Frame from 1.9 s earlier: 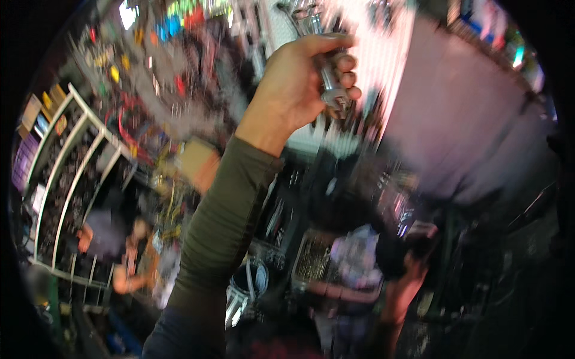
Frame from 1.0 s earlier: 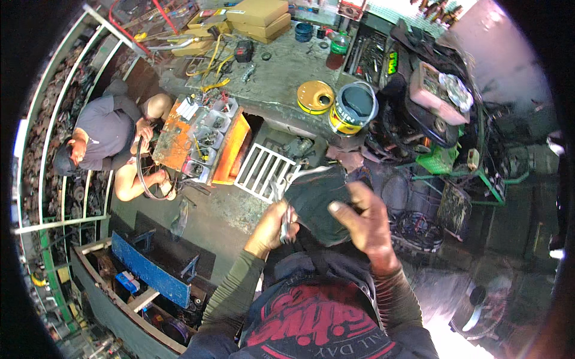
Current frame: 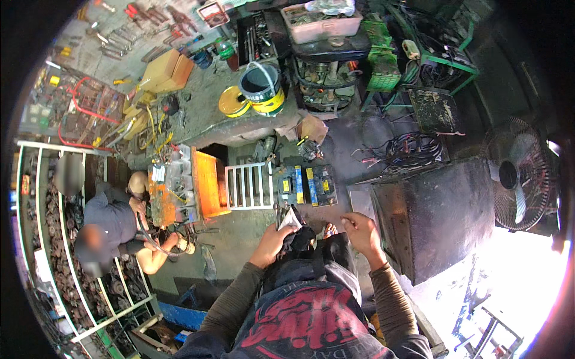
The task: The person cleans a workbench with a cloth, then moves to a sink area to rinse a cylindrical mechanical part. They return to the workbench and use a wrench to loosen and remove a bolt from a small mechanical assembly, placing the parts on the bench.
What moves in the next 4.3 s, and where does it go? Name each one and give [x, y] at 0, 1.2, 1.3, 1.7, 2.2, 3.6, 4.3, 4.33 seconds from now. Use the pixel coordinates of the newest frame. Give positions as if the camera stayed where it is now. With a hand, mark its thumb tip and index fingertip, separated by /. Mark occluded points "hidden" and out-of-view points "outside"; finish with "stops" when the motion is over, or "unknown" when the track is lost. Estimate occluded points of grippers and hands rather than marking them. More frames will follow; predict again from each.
black and white cloth: [296, 231] [276, 226] [291, 220] [297, 234] [253, 221] [242, 205] [252, 207] [251, 208]
bunch of silver wrenches: [279, 219] hidden hidden [300, 213] hidden [242, 203] [256, 198] [256, 197]
left hand: [293, 228]/[294, 231] [279, 211]/[287, 218] [294, 220]/[297, 225] [306, 227]/[305, 231] [252, 207]/[256, 209] [246, 212]/[241, 214] [258, 206]/[265, 209] [258, 206]/[266, 209]
right hand: [344, 221]/[343, 217] [288, 228]/[302, 226] [296, 228]/[309, 225] [294, 247]/[312, 237] [327, 270]/[328, 269] [284, 242]/[287, 242] [253, 220]/[268, 211] [251, 221]/[267, 210]

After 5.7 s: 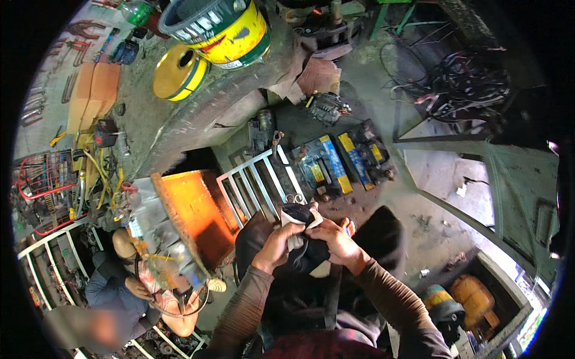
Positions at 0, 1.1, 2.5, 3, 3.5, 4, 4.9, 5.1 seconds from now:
black and white cloth: [301, 226] [140, 121] stops
bunch of silver wrenches: [295, 203] [303, 173] [325, 161] [336, 153] [332, 129] [308, 135] [324, 143] [319, 149]
battery cable with terminal clamps: [279, 157] [279, 157] [289, 158] [296, 154] [301, 149] [298, 153] hidden hidden
left hand: [299, 230]/[308, 219] [268, 157]/[269, 153] [292, 152]/[293, 142] [301, 150]/[302, 153] [307, 150]/[304, 146] [303, 152]/[307, 149] [305, 144]/[309, 145] [313, 157]/[313, 151]
right hand: [309, 235]/[298, 219] [303, 182]/[299, 179] [316, 179]/[315, 152] [322, 153]/[321, 153] [323, 127]/[322, 138] [304, 136]/[311, 135] [318, 140]/[321, 148] [318, 140]/[319, 149]

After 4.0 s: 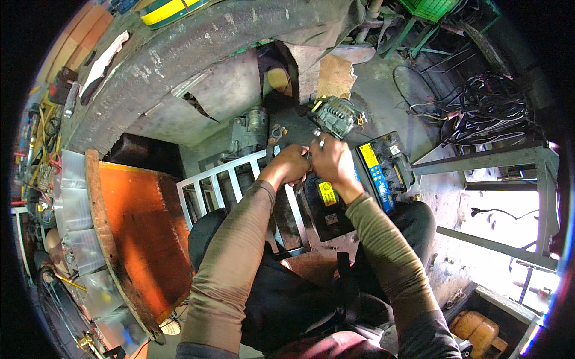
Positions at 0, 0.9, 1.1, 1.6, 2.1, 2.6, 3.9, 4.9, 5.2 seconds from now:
bunch of silver wrenches: [321, 141] [355, 145] [349, 152] [292, 128] [303, 127] [302, 128] [295, 149] [304, 143] [307, 143]
silver combination wrench: hidden hidden [365, 139] [358, 134] [340, 133] [327, 156] [328, 158] [323, 161] [320, 165]
left hand: [311, 164]/[313, 161] [330, 141]/[331, 147] [341, 162]/[339, 154] [283, 141]/[280, 136] [288, 145]/[285, 140] [292, 143]/[287, 141] [284, 164]/[280, 162] [307, 150]/[305, 159] [310, 151]/[303, 156]
right hand: [316, 140]/[323, 142] [349, 138]/[350, 152] [350, 138]/[348, 152] [349, 134]/[346, 141] [331, 134]/[335, 141] [321, 158]/[322, 154] [317, 160]/[320, 157] [313, 154]/[313, 158] [315, 158]/[314, 163]

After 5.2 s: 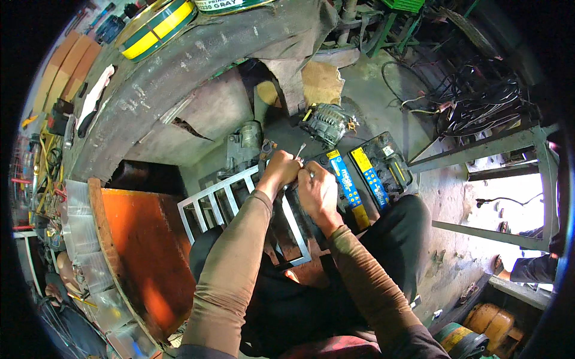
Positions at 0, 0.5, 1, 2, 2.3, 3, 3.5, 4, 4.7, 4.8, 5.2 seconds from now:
bunch of silver wrenches: [298, 154] [292, 156] [259, 156] [241, 164] [227, 199] hidden hidden hidden hidden hidden hidden
silver combination wrench: [311, 176] [303, 191] [299, 190] [317, 182] [321, 176] [366, 89] hidden hidden hidden hidden hidden
left hand: [301, 162]/[296, 168] [301, 161]/[296, 169] [274, 162]/[270, 143] [244, 168]/[243, 149] [226, 199]/[232, 195] unknown
right hand: [304, 169]/[304, 174] [296, 189]/[300, 186] [293, 189]/[297, 181] [313, 180]/[311, 180] [325, 208]/[330, 206] unknown

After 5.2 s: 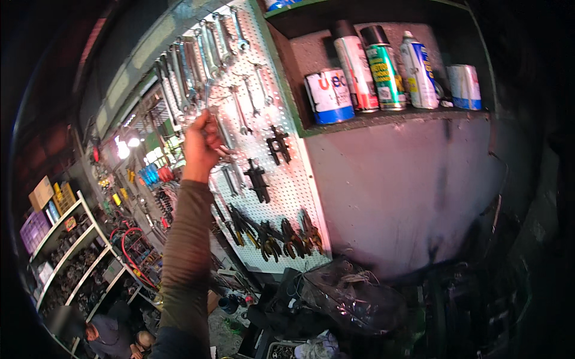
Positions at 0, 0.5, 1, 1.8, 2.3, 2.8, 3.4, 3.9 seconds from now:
bunch of silver wrenches: [211, 135] [152, 302] outside outside hidden outside outside outside
small silver wrench: [207, 99] [145, 273] outside outside hidden outside outside outside
left hand: [204, 110]/[209, 118] [177, 301]/[189, 303] outside outside unknown

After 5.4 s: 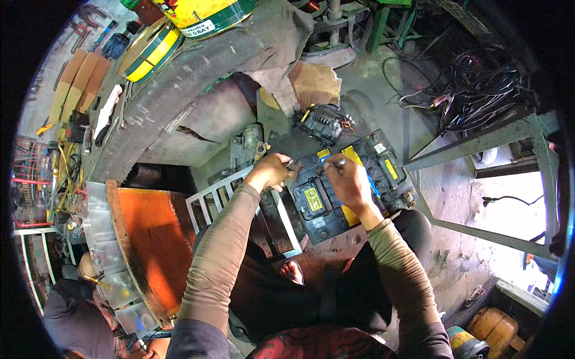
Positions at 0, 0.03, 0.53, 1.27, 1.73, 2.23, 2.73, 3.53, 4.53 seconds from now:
silver combination wrench: [339, 165] [340, 167] [320, 157] [290, 176] [291, 186] [292, 174] [285, 174] hidden hidden
small silver wrench: [289, 167] [290, 168] [274, 175] [283, 164] [281, 167] [286, 166] [282, 165] [287, 164] hidden
battery cable with terminal clamps: [289, 174] [291, 175] [284, 173] [279, 176] [277, 177] [282, 175] [277, 178] hidden hidden
left hand: [290, 173]/[291, 164] [287, 173]/[291, 166] [288, 157]/[287, 167] [284, 169]/[290, 161] [282, 171]/[288, 162] [283, 172]/[287, 161] [284, 171]/[289, 163] [292, 166]/[292, 161] [297, 160]/[293, 162]
right hand: [327, 165]/[327, 163] [326, 166]/[326, 164] [312, 158]/[312, 157] [288, 198]/[287, 182] [284, 193]/[294, 183] [294, 181]/[295, 177] [289, 180]/[294, 178] [284, 181]/[289, 183] [285, 169]/[291, 169]

